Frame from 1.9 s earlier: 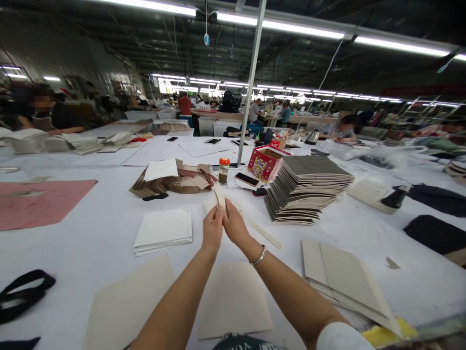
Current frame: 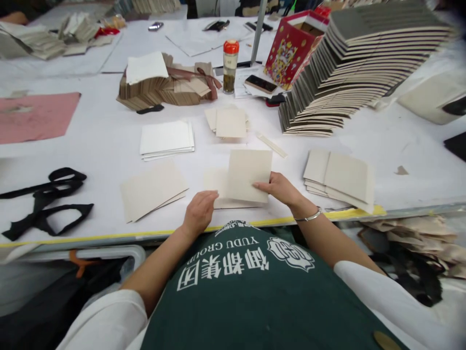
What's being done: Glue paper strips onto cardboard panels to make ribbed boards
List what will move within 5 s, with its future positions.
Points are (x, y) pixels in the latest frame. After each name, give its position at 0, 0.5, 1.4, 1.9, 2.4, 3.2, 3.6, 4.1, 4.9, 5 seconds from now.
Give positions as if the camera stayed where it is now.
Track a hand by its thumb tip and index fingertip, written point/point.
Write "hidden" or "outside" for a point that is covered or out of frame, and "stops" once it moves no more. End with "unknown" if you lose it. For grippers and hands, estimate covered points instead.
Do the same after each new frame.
small beige square sheet: (248, 176) (237, 185) (237, 185) (238, 186) (238, 184) stops
left hand: (214, 202)/(220, 194) (212, 218)/(220, 210) (212, 219)/(221, 210) (212, 219)/(220, 210) (220, 216)/(222, 206) (224, 215)/(224, 207) (232, 207)/(224, 206) (226, 209)/(225, 207) (233, 206)/(233, 202) (237, 207)/(237, 202)
right hand: (254, 186)/(249, 179) (244, 193)/(238, 186) (243, 193)/(239, 187) (243, 194)/(240, 188) (243, 194)/(240, 187) (243, 193)/(240, 187) (244, 193)/(241, 187) (244, 192)/(241, 187) (254, 191)/(253, 187) (254, 191)/(252, 187)

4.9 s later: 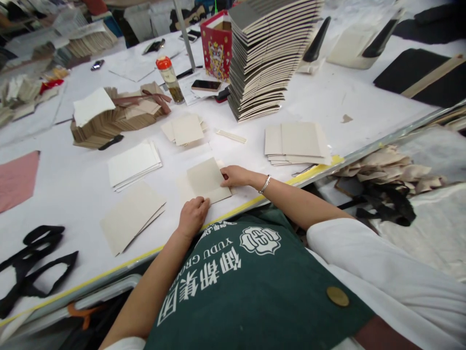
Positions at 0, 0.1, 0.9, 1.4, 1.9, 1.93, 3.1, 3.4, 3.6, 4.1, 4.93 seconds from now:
small beige square sheet: (208, 182) (209, 182) (207, 180) (210, 186) (218, 189) (217, 189) (214, 188) (210, 188) (209, 187) (208, 186) (206, 189)
left hand: (209, 206)/(209, 201) (213, 205)/(213, 200) (226, 198)/(224, 195) (221, 204)/(224, 197) (218, 203)/(222, 199) (218, 203)/(222, 199) (216, 195)/(218, 191) (215, 191)/(212, 178) (216, 190)/(211, 175) (215, 191)/(212, 174) (189, 175)/(183, 171)
right hand: (224, 185)/(223, 182) (224, 185)/(222, 182) (223, 185)/(223, 182) (214, 173)/(219, 174) (215, 175)/(222, 174) (215, 175)/(222, 173) (215, 175)/(219, 173) (213, 174)/(219, 171) (214, 172)/(220, 171) (217, 172)/(213, 167) (198, 191)/(193, 175)

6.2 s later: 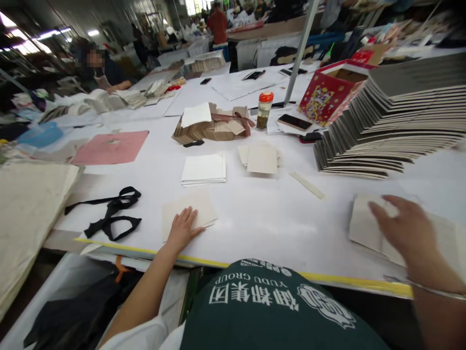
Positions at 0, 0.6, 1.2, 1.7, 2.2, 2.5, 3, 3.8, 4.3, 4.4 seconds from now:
small beige square sheet: (262, 158) (262, 158) (258, 147) (268, 200) (269, 214) (266, 217) stops
beige rectangular cardboard panel: (189, 213) (160, 188) (255, 219) stops
left hand: (200, 229)/(195, 213) (167, 210)/(163, 195) (250, 193)/(249, 184) (263, 204)/(261, 203) (242, 246)/(250, 241) stops
right hand: (349, 203)/(351, 195) (227, 209)/(224, 202) (262, 157)/(258, 154) (285, 197)/(278, 195) (279, 220)/(275, 212) (274, 223)/(271, 217) stops

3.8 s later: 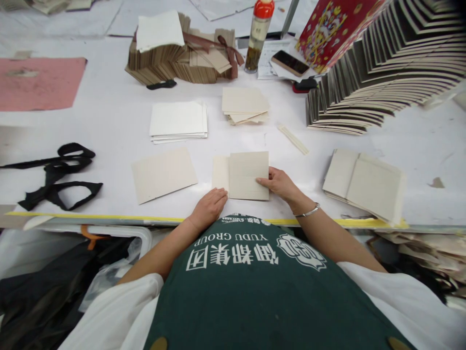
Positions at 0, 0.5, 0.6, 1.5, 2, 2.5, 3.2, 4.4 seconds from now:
small beige square sheet: (249, 175) (249, 175) (248, 175) (246, 172) (246, 173) (246, 173) (247, 181) (244, 187)
left hand: (224, 203)/(229, 199) (224, 203)/(229, 199) (224, 203)/(229, 199) (238, 198)/(231, 199) (239, 197)/(233, 198) (257, 197)/(248, 195) (233, 190)/(228, 182) (232, 188)/(234, 172)
right hand: (257, 180)/(255, 173) (257, 180)/(255, 173) (257, 180)/(255, 173) (261, 178)/(262, 174) (262, 178)/(264, 176) (260, 178)/(264, 176) (257, 179)/(263, 180) (262, 161)/(266, 170)

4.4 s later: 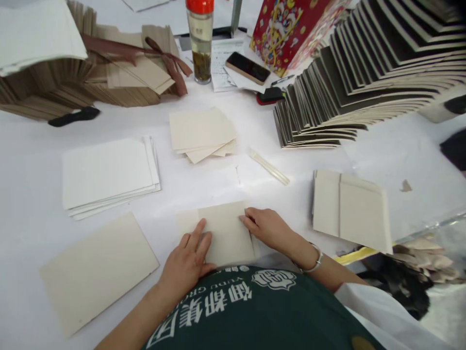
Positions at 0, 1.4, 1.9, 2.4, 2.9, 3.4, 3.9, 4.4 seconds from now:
small beige square sheet: (226, 233) (226, 224) (304, 246) (349, 214) (366, 215) stops
small beige square sheet: (199, 129) (199, 129) (199, 129) (199, 129) (194, 136) (195, 132) (202, 134) (245, 66)
beige rectangular cardboard panel: (216, 236) (218, 234) (295, 252) (343, 215) (356, 211) stops
beige rectangular cardboard panel: (100, 271) (100, 271) (100, 271) (122, 274) (218, 251) (212, 244) stops
left hand: (211, 263)/(209, 237) (190, 258)/(176, 236) (258, 306)/(252, 270) (159, 284)/(143, 263) (224, 254)/(219, 227) (173, 143)/(167, 136) (178, 122)/(164, 110) (198, 164)/(195, 151)
right hand: (241, 217)/(249, 224) (245, 236)/(252, 210) (333, 232)/(318, 215) (368, 195)/(360, 184) (184, 151)/(187, 135) (178, 157)/(186, 139) (184, 148)/(188, 137) (259, 66)/(251, 78)

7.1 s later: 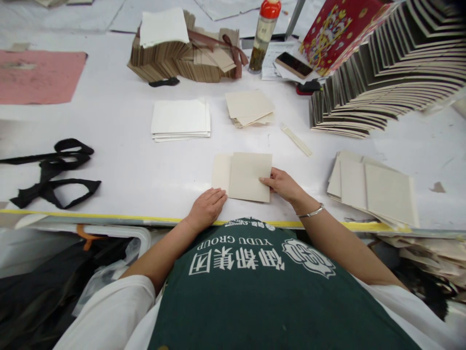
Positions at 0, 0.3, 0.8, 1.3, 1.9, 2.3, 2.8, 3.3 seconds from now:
left hand: (222, 204)/(229, 198) (224, 203)/(231, 197) (234, 201)/(229, 196) (235, 197)/(230, 196) (241, 196)/(230, 194) (249, 196)/(235, 191) (251, 196)/(236, 188) (267, 196)/(257, 191)

